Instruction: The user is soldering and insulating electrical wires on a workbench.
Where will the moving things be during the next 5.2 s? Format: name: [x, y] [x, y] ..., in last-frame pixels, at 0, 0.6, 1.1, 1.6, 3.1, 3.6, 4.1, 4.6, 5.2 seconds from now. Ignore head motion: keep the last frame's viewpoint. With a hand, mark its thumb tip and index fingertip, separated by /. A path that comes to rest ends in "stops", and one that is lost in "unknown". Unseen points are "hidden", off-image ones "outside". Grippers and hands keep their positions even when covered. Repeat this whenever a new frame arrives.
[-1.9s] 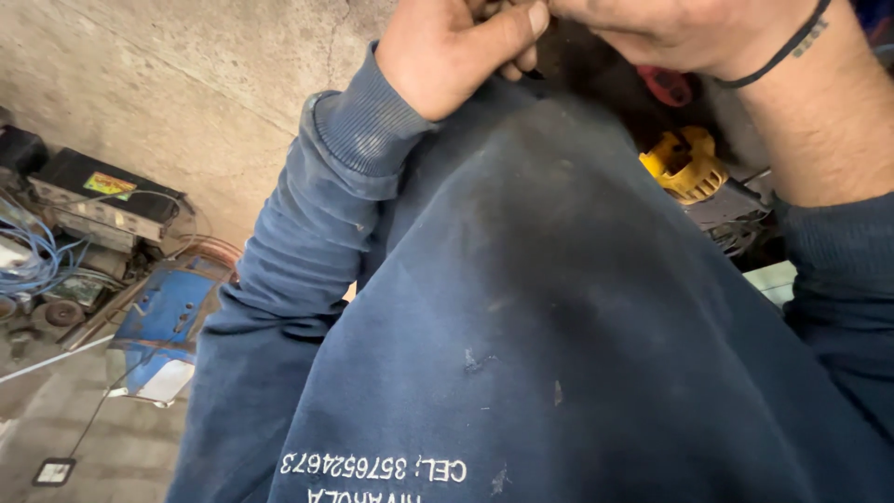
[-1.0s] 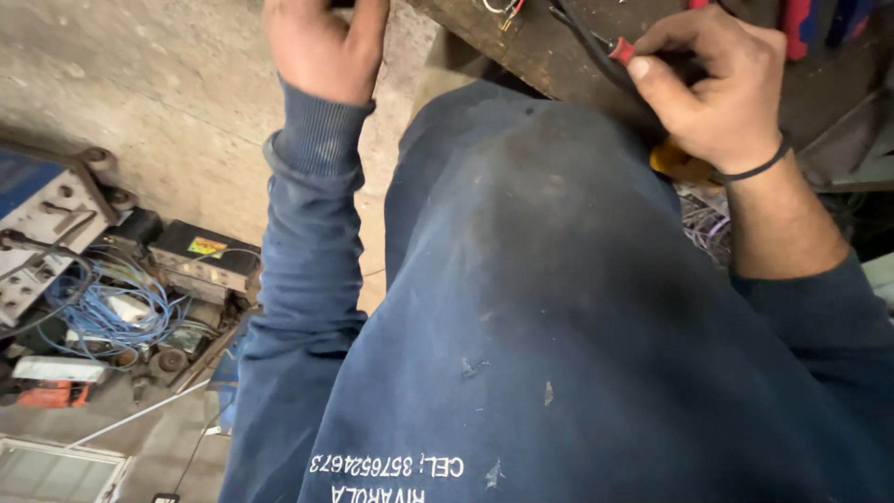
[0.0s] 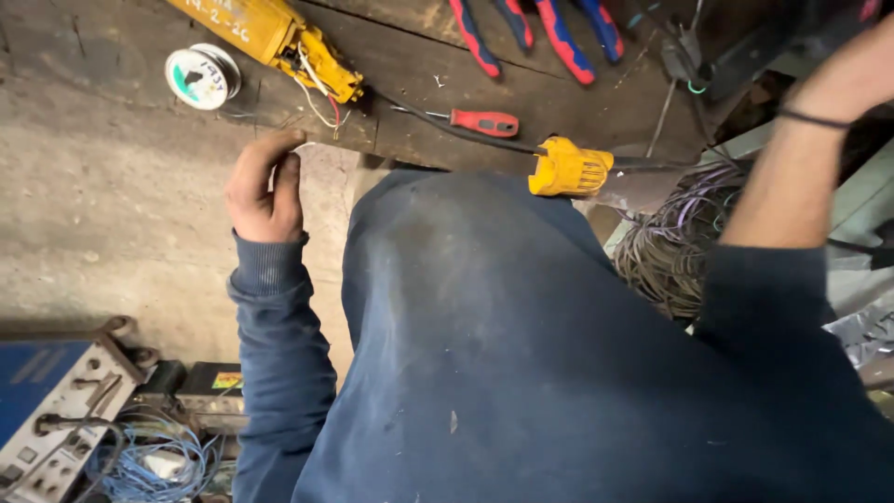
black soldering gun: hidden [787, 53] [827, 107] [871, 167] [578, 228] [587, 252] [540, 204] [546, 169] [498, 217]
strand of solder wire: [303, 144] [312, 152] [329, 161] [312, 137] hidden hidden hidden hidden hidden
left hand: [292, 159]/[294, 143] [297, 158]/[291, 142] [311, 168]/[303, 159] [304, 152]/[294, 143] unknown
right hand: outside/[884, 9] [799, 32]/[782, 68] unknown

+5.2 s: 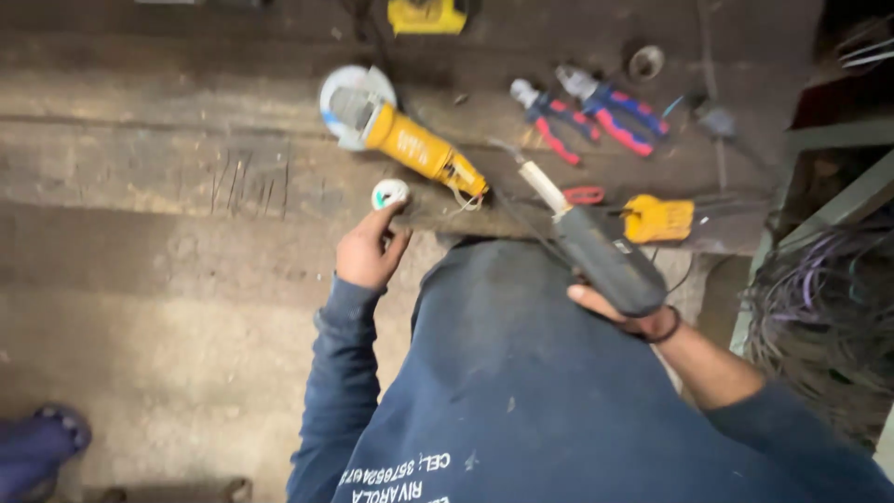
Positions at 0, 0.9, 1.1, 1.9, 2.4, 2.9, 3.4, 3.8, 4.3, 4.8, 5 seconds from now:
black soldering gun: [603, 257] [668, 255] [675, 247] [679, 254] [668, 246] [659, 247] [653, 242] stops
strand of solder wire: hidden [440, 226] [455, 223] [467, 211] stops
left hand: [406, 234]/[399, 203] [430, 237]/[431, 225] [444, 233]/[445, 222] [455, 224]/[456, 211] [455, 226]/[455, 214] stops
right hand: [576, 293]/[578, 267] [639, 290]/[628, 242] [647, 292]/[632, 253] [653, 299]/[635, 243] [640, 297]/[621, 238] [640, 295]/[627, 238] [638, 296]/[622, 238] stops

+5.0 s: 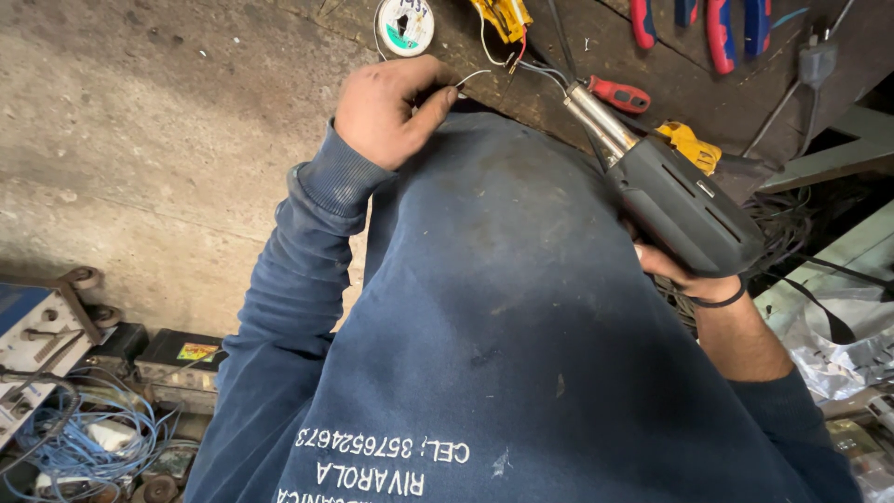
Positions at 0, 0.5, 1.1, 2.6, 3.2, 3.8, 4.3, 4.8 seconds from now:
black soldering gun: [675, 200] [675, 200] [675, 201] [674, 199] [678, 209] [677, 212] [708, 212] [695, 229]
strand of solder wire: [471, 75] [472, 74] [473, 75] [482, 65] [490, 73] [489, 70] [465, 52] [466, 47]
left hand: [450, 94]/[447, 85] [452, 93]/[449, 84] [452, 93]/[450, 81] [463, 81]/[446, 79] [470, 91]/[463, 80] [470, 88]/[459, 80] [447, 70]/[439, 63] [445, 66]/[439, 58]
right hand: [629, 254]/[643, 177] [630, 253]/[643, 176] [629, 254]/[644, 177] [628, 254]/[640, 180] [630, 255]/[647, 185] [632, 259]/[650, 186] [637, 241]/[647, 227] [633, 259]/[653, 206]

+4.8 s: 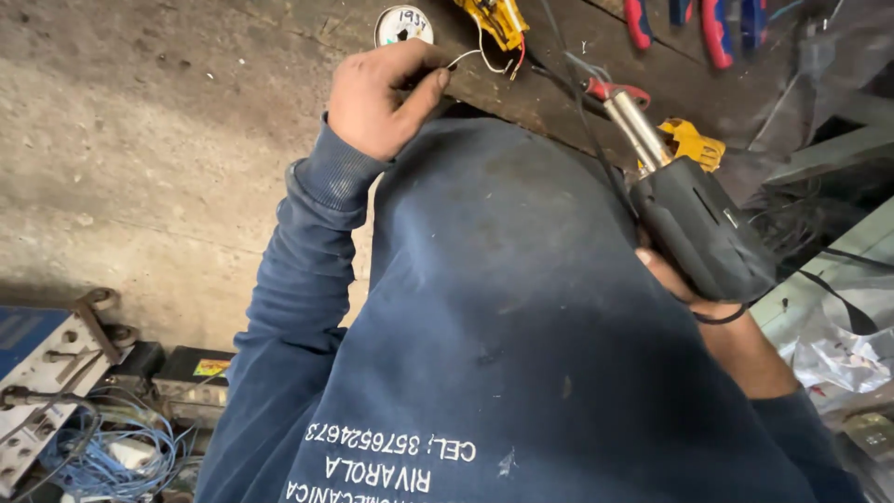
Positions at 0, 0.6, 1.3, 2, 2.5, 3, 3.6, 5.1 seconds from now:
black soldering gun: [694, 221] [677, 208] [675, 207] [671, 207] stops
strand of solder wire: [462, 56] [460, 60] [472, 80] [477, 80] [481, 80] [483, 82] [489, 83] [490, 78]
left hand: [443, 75]/[437, 67] [441, 78]/[436, 72] [452, 97]/[445, 91] [460, 93]/[454, 81] [461, 95]/[450, 85] [464, 99]/[452, 88] [472, 98]/[460, 87] [474, 94]/[465, 81]
right hand: [635, 253]/[652, 201] [636, 248]/[658, 180] [632, 245]/[655, 179] [630, 245]/[655, 178] [627, 245]/[650, 177] stops

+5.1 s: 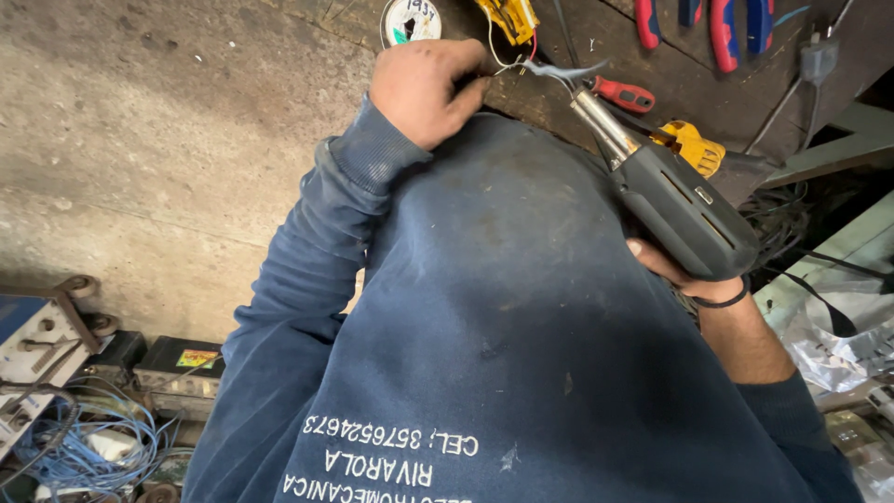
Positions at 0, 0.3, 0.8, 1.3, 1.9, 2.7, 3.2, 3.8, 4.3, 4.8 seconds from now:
strand of solder wire: [503, 68] [486, 61] [486, 59] [485, 59] [487, 59] [487, 60] [494, 70] [497, 65] stops
left hand: [485, 84]/[477, 71] [467, 74]/[463, 63] [467, 72]/[461, 64] [467, 73]/[460, 62] [467, 72]/[464, 60] [469, 74]/[462, 64] [475, 83]/[465, 72] [478, 77]/[473, 65] [479, 73]/[477, 62] [477, 75]/[481, 61]

